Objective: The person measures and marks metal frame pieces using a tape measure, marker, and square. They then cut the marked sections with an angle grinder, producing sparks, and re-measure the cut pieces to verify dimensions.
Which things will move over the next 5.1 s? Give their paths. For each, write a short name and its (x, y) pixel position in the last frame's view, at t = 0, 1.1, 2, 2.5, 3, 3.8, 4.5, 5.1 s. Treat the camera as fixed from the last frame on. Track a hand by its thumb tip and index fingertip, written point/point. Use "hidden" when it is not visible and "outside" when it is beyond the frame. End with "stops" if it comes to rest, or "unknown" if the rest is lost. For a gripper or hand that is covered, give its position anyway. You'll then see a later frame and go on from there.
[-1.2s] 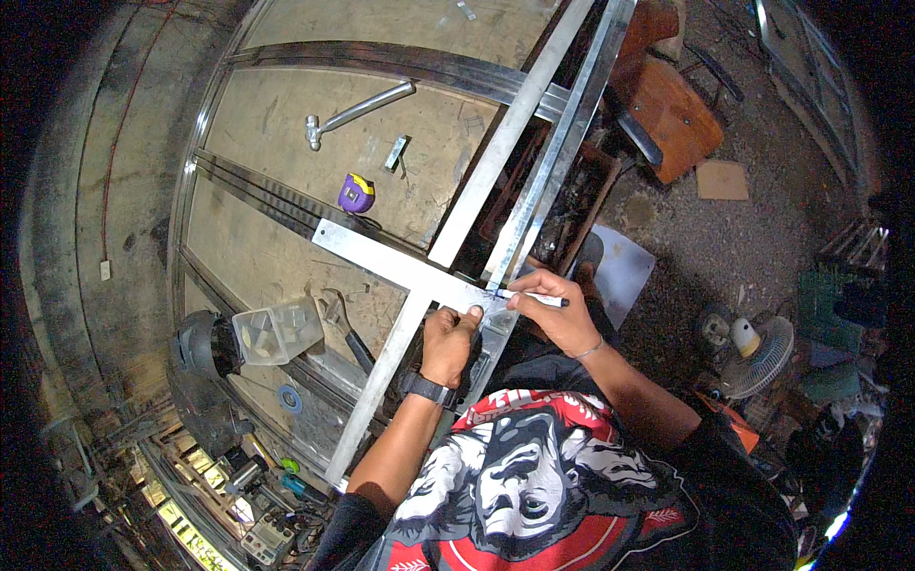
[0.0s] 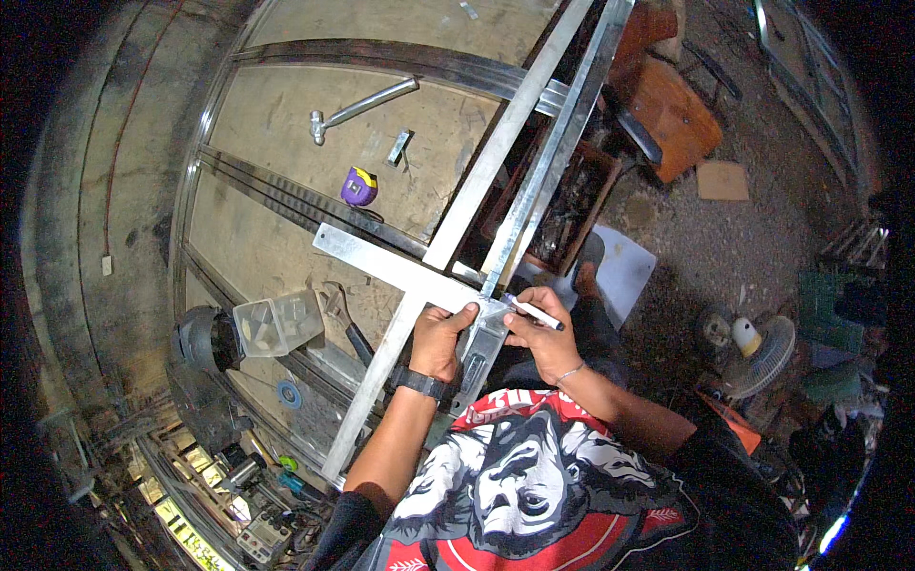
steel try square: (427, 283) (425, 281) (426, 283) (432, 280) (417, 297) (403, 321) stops
white marker pen: (536, 313) (561, 304) (541, 313) (538, 314) (522, 332) (509, 345) (509, 343) (527, 337)
left hand: (475, 305)/(477, 304) (480, 297)/(464, 321) (478, 300)/(468, 321) (471, 309)/(473, 313) (454, 330)/(457, 338) (453, 350)/(453, 342) (454, 342)/(457, 339) (454, 341)/(456, 340)
right hand: (507, 316)/(517, 302) (542, 292)/(538, 287) (521, 311)/(519, 303) (505, 320)/(517, 306) (492, 342)/(502, 324) (480, 358)/(488, 339) (480, 356)/(490, 337) (510, 331)/(505, 325)

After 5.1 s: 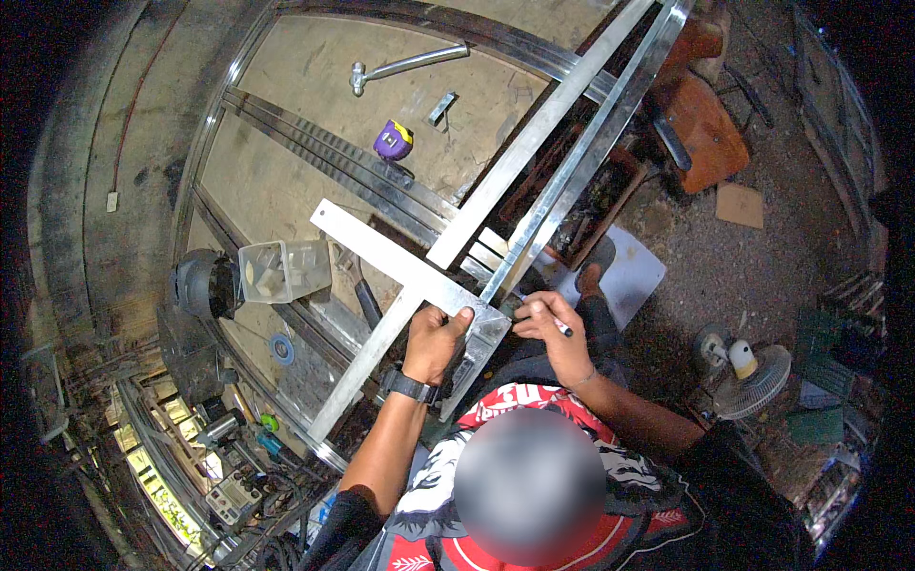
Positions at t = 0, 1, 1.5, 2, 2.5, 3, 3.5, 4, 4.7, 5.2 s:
white marker pen: (548, 315) (527, 319) (528, 318) (528, 320) (527, 319) (533, 317) (530, 322) (525, 324) (525, 321) (548, 320)
left hand: (471, 310)/(473, 310) (470, 308)/(473, 313) (471, 308)/(474, 312) (474, 309)/(474, 314) (472, 311)/(476, 313) (471, 310)/(475, 311) (458, 324)/(457, 324) (464, 320)/(458, 331) stops
right hand: (532, 307)/(526, 301) (510, 322)/(502, 304) (510, 321)/(503, 304) (509, 324)/(502, 305) (509, 321)/(501, 306) (507, 323)/(518, 303) (500, 331)/(512, 310) (496, 333)/(508, 312) (497, 332)/(508, 311) (527, 316)/(527, 304)

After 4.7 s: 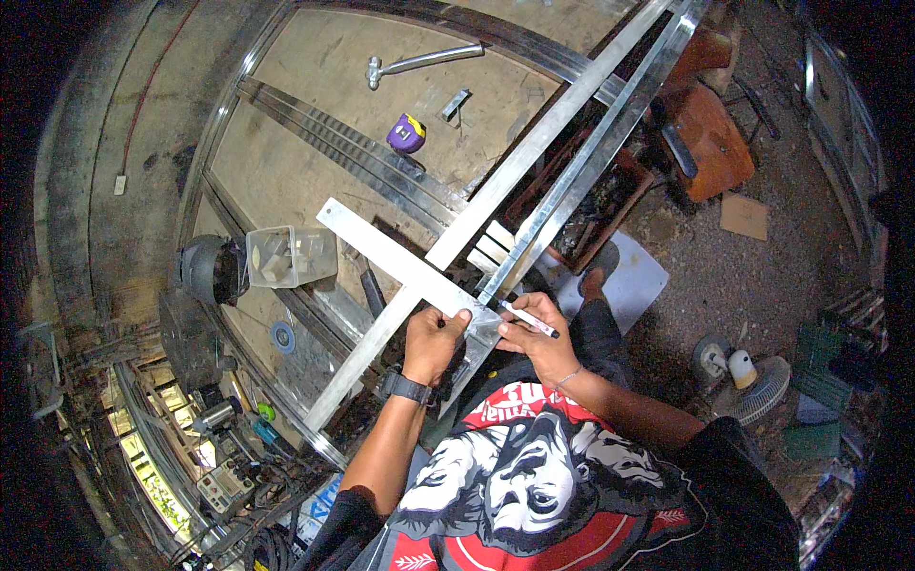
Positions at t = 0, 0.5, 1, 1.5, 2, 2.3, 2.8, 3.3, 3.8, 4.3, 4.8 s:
steel try square: (427, 281) (427, 281) (427, 280) (429, 281) (427, 283) (434, 288) (439, 286) (433, 293) (410, 300) stops
white marker pen: (530, 318) (553, 318) (522, 322) (542, 318) (528, 317) (556, 322) (516, 340) (503, 355) (493, 357) stops
left hand: (467, 313)/(462, 327) (466, 314)/(460, 328) (466, 312)/(462, 323) (467, 313)/(458, 330) (472, 314)/(469, 322) (474, 319)/(472, 329) (466, 312)/(464, 322) (456, 327)/(464, 328) (442, 337)/(447, 336) (446, 329)/(445, 334) (445, 325)/(450, 333)
right hand: (502, 328)/(513, 308) (533, 313)/(533, 301) (503, 324)/(501, 309) (520, 323)/(525, 305) (504, 324)/(518, 305) (532, 310)/(533, 301) (492, 328)/(493, 321) (486, 338)/(485, 329) (472, 342)/(469, 334) stops

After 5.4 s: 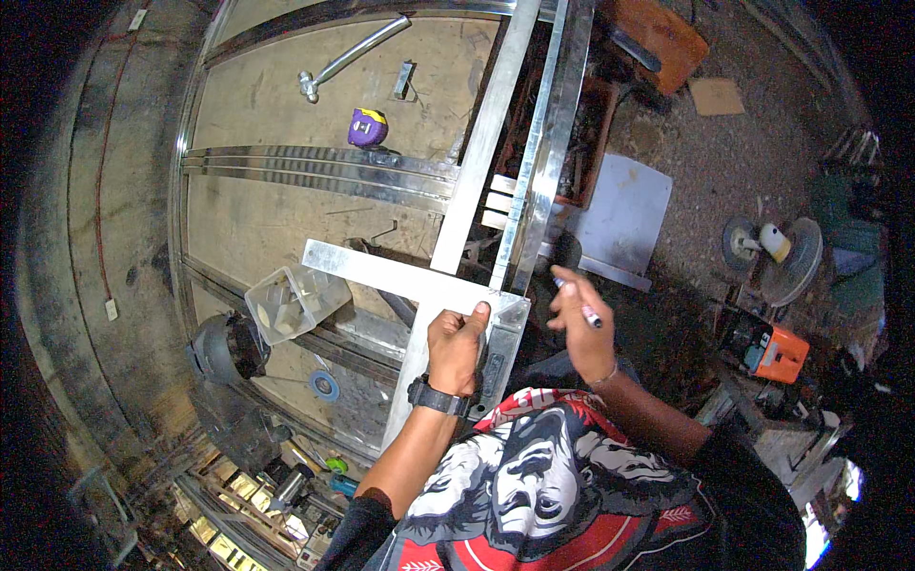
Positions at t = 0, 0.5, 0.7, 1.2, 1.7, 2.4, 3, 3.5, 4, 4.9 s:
steel try square: (439, 287) (440, 288) (440, 288) (439, 287) (439, 288) (438, 287) (428, 303) stops
white marker pen: (579, 301) (547, 293) (544, 294) (567, 299) (540, 285) (557, 305) (551, 317) stops
left hand: (485, 302)/(489, 313) (489, 299)/(490, 316) (490, 298)/(489, 316) (489, 297)/(488, 319) (487, 300)/(487, 316) (488, 303)/(492, 312) (483, 324)/(488, 317) (485, 318)/(493, 321) stops
right hand: (563, 287)/(552, 272) (521, 294)/(523, 287) (519, 296)/(521, 289) (543, 293)/(540, 277) (516, 293)/(511, 282) (526, 304)/(538, 279) (519, 323)/(528, 299) stops

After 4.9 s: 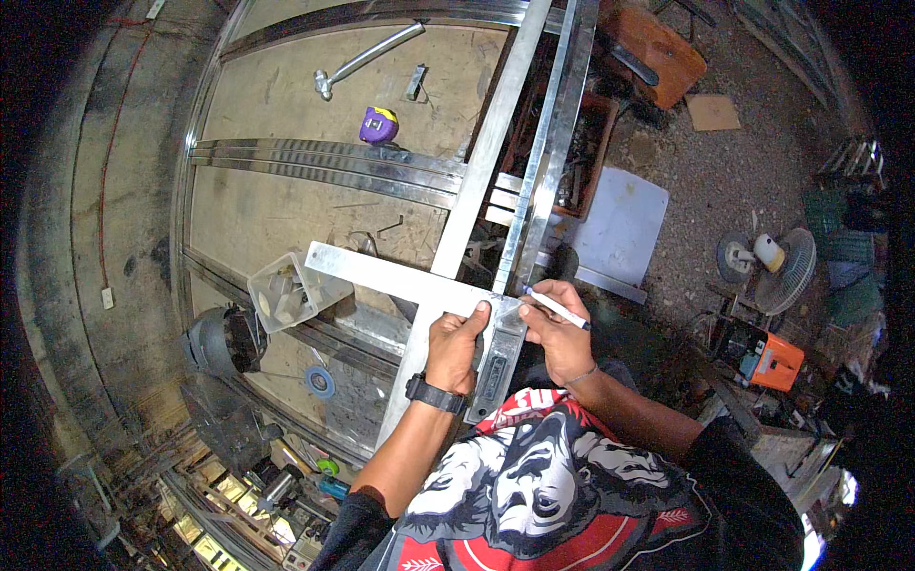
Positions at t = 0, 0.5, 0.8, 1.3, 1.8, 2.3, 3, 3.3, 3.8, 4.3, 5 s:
steel try square: (437, 291) (437, 286) (439, 287) (437, 287) (439, 286) (432, 285) (536, 66) (489, 127) (458, 226) (450, 244) (443, 301)
white marker pen: (556, 307) (556, 302) (569, 291) (542, 297) (543, 293) (544, 307) (755, 148) (677, 95) (596, 119) (593, 202) (562, 316)
thin shiny square metal tube: (563, 61) (563, 61) (563, 61) (563, 61) (563, 61) (563, 61) (563, 61) (563, 61) (495, 254) (540, 116) (554, 93)
left hand: (483, 301)/(492, 315) (484, 298)/(492, 313) (484, 300)/(484, 318) (486, 294)/(481, 323) (487, 295)/(479, 324) (486, 299)/(492, 309) (421, 338)/(466, 298) (465, 343)/(469, 319) (445, 361)/(470, 324) (471, 325)/(481, 320) (496, 308)/(501, 309)
right hand: (523, 309)/(534, 290) (524, 302)/(533, 286) (534, 289)/(533, 278) (511, 300)/(508, 294) (514, 299)/(512, 294) (514, 315)/(524, 294) (689, 133)/(726, 109) (611, 109)/(636, 77) (565, 158)/(559, 123) (561, 222)/(565, 201) (527, 316)/(541, 302)

